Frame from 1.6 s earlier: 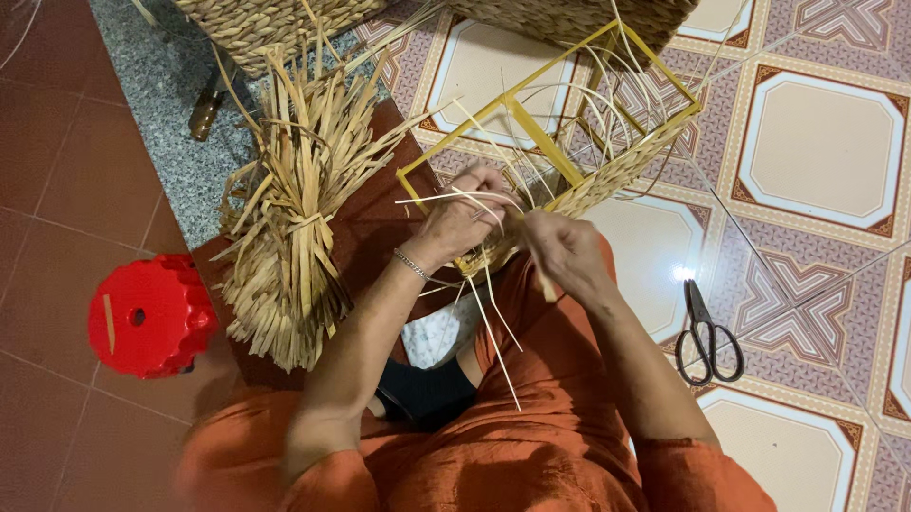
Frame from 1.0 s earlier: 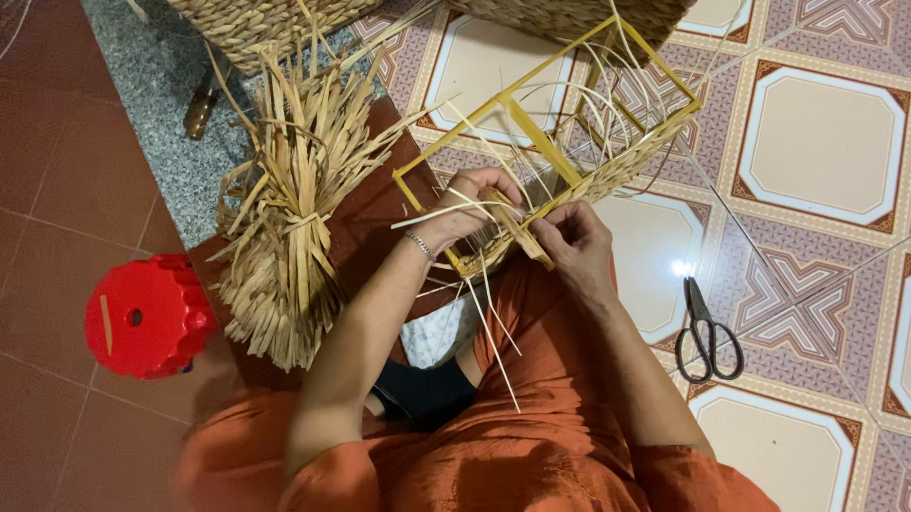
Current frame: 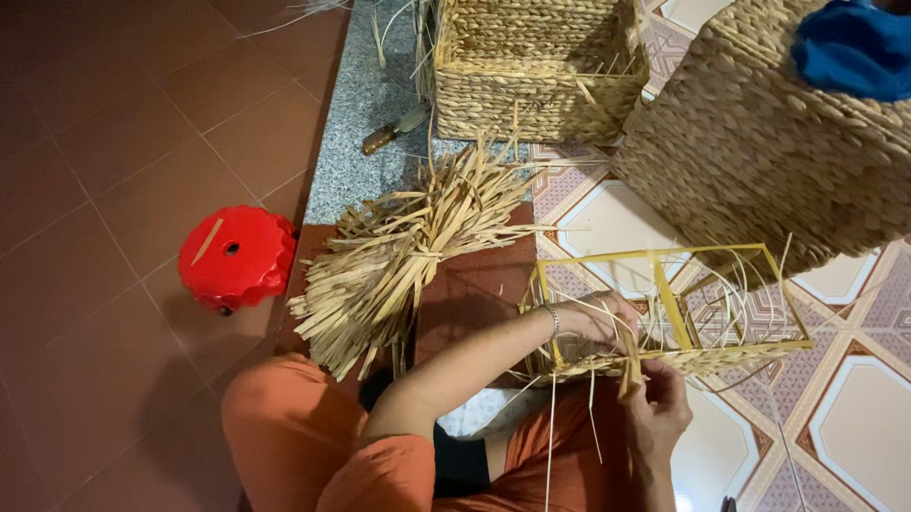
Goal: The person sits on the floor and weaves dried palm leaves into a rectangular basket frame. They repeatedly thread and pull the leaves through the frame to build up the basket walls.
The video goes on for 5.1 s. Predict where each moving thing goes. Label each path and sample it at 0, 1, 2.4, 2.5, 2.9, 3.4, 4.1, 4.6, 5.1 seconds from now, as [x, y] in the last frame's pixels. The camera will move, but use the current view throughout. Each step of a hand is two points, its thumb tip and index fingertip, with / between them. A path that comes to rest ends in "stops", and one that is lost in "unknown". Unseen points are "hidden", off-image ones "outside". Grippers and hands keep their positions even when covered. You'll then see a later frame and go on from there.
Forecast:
yellow rectangular basket frame, partly woven: [669, 313] [687, 308] [716, 317] [724, 320] [719, 316] [739, 320] [743, 328] stops
dried palm leaf strip: [631, 363] [661, 391] [657, 393] [677, 407] [702, 414] [688, 423] [641, 420] [630, 410] [628, 417]
left hand: [625, 352]/[629, 342] [626, 343]/[636, 341] [629, 340]/[630, 338] [630, 332]/[634, 332] [633, 326]/[637, 324] [591, 322]/[596, 308] [613, 464]/[620, 453] [627, 470]/[626, 473] [621, 474]/[619, 472]
right hand: [636, 373]/[644, 364] [697, 439]/[701, 443] [696, 434]/[688, 423] [733, 463]/[721, 444] [793, 489]/[767, 478] outside/[735, 505] [654, 478]/[653, 461] [652, 485]/[656, 475] [647, 483]/[654, 481]

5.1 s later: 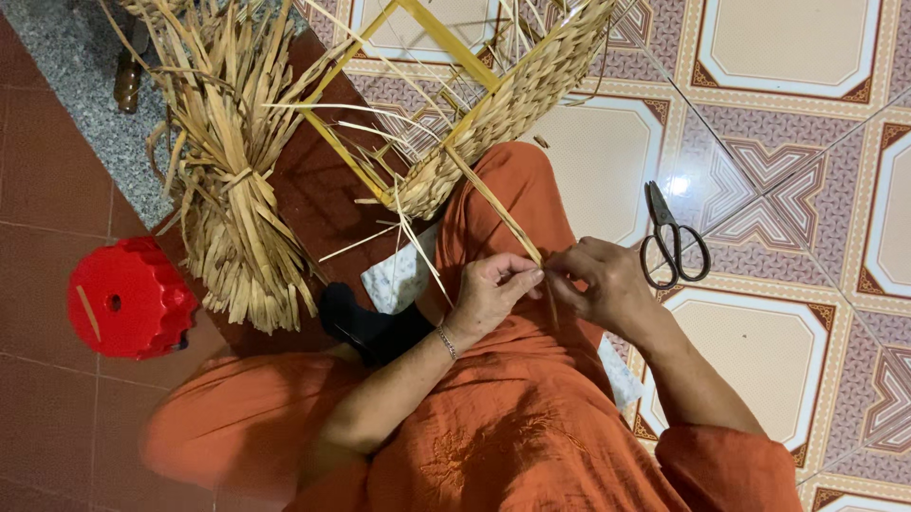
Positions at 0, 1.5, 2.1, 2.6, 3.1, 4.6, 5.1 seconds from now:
yellow rectangular basket frame, partly woven: [458, 81] [458, 81] [458, 81] [458, 81] [458, 81] [462, 60] [469, 54]
dried palm leaf strip: [510, 223] [512, 233] [505, 222] [524, 165] [531, 134] [485, 183] [461, 164]
left hand: [537, 273]/[537, 272] [533, 279]/[535, 279] [522, 277]/[518, 281] [449, 287]/[446, 290] [421, 301]/[425, 307] [448, 135]/[441, 104] [441, 129]/[444, 111]
right hand: [551, 271]/[554, 265] [548, 274]/[545, 269] [552, 251]/[554, 253] [605, 162]/[609, 171] [595, 129]/[601, 120] [482, 154]/[480, 174] [507, 129]/[499, 137]

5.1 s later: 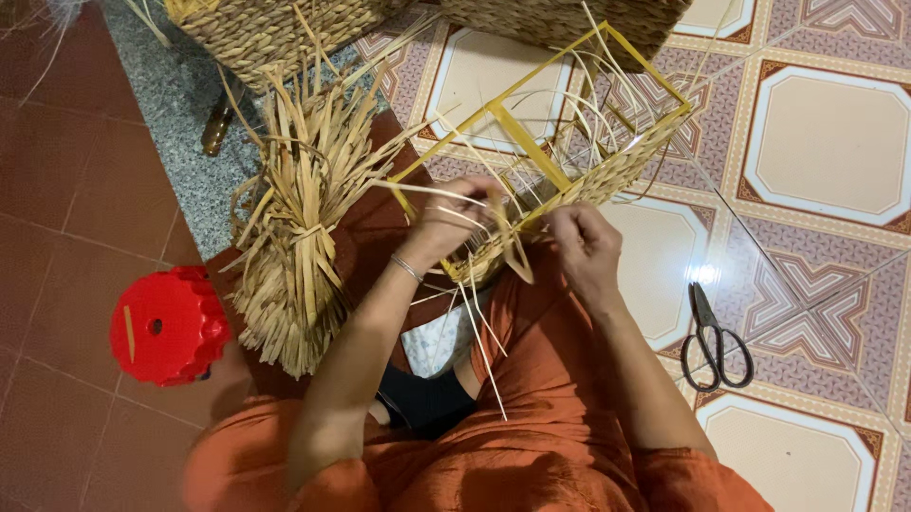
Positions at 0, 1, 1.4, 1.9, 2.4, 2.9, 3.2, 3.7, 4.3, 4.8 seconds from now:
dried palm leaf strip: [510, 239] [490, 244] [505, 248] [577, 234] [546, 231] [549, 238] [576, 252] [518, 241] [509, 197] [509, 205]
left hand: [493, 206]/[499, 191] [509, 217]/[515, 196] [511, 216]/[516, 206] [513, 221]/[521, 211] [521, 213]/[523, 209] [525, 202]/[523, 208] [514, 212]/[522, 176] [509, 232]/[487, 177] [490, 193]/[498, 182] [514, 209]/[516, 197]
right hand: [557, 215]/[548, 220] [521, 231]/[530, 227] [525, 228]/[532, 231] [628, 239]/[636, 240] [571, 238]/[572, 227] [569, 237]/[572, 229] [625, 279]/[607, 270] [545, 277]/[547, 283] [566, 211]/[563, 210] [536, 224]/[544, 223]

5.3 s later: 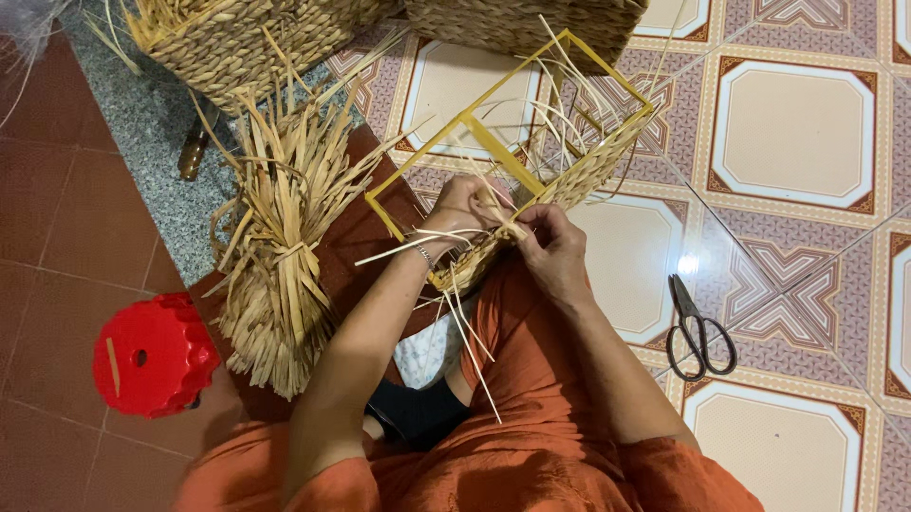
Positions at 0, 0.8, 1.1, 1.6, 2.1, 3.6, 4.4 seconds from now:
dried palm leaf strip: [501, 218] [561, 224] [572, 224] [536, 222] [553, 225] [515, 190] [503, 195]
left hand: [510, 220]/[507, 206] [497, 222]/[506, 210] [508, 223]/[513, 214] [506, 202]/[507, 207] [497, 201]/[506, 203] [498, 201]/[499, 186] [506, 214]/[512, 186]
right hand: [519, 226]/[524, 218] [599, 228]/[599, 231] [624, 227]/[630, 221] [537, 222]/[551, 227] [593, 223]/[591, 221] [531, 218]/[537, 215] [521, 226]/[524, 218]

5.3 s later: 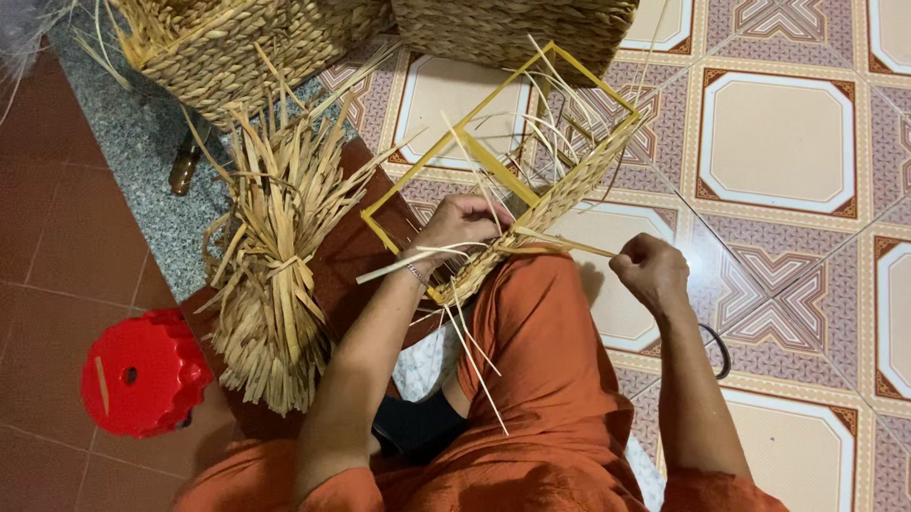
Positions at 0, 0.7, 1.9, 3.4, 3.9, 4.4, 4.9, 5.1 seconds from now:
dried palm leaf strip: [565, 243] [539, 239] [524, 233] [498, 212] [534, 216] [571, 219] [558, 222] [536, 227]
left hand: [499, 228]/[508, 219] [509, 231]/[503, 228] [499, 225]/[503, 186] [514, 218]/[513, 205] [512, 218]/[515, 210] [517, 209]/[520, 205] [510, 205]/[509, 208] [506, 198]/[508, 199]
right hand: [618, 256]/[622, 248] [526, 236]/[528, 240] [532, 247]/[540, 261] [525, 226]/[531, 219] [563, 216]/[563, 222] [618, 220]/[622, 214] [545, 221]/[559, 223] [552, 229]/[557, 230]

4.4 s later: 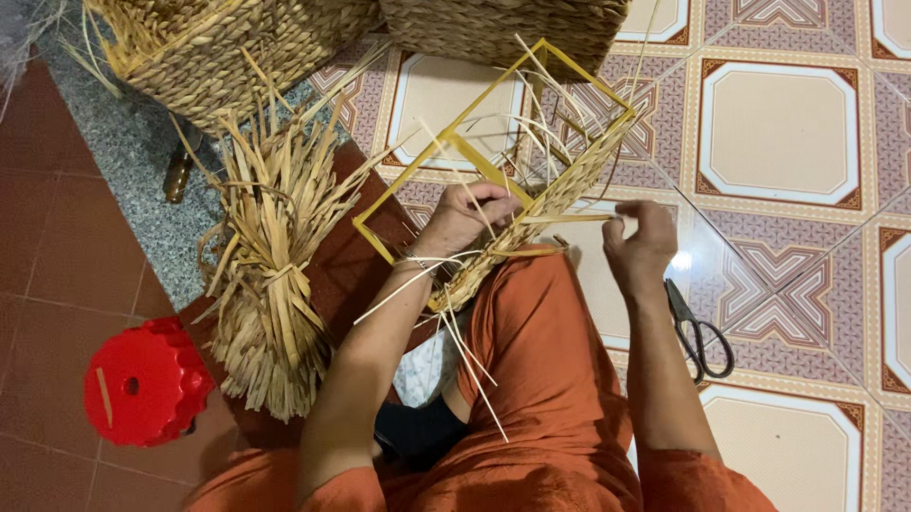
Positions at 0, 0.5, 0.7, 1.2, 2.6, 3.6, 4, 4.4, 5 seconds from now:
dried palm leaf strip: [569, 218] [555, 221] [533, 227] [530, 233] [502, 210] [571, 209] [567, 224] [544, 226] [546, 219]
left hand: [513, 210]/[517, 205] [506, 205]/[505, 209] [501, 199]/[503, 201] [505, 208]/[501, 179] [512, 220]/[510, 202] [508, 214]/[511, 205] [513, 236]/[512, 217] [516, 242]/[509, 225] [503, 226]/[506, 215]
right hand: [617, 218]/[621, 211] [542, 221]/[557, 223] [550, 229]/[555, 230] [560, 227]/[556, 239] [527, 231]/[533, 219] [640, 205]/[634, 218] [616, 209]/[610, 202] [544, 230]/[556, 229] [584, 220]/[572, 209]

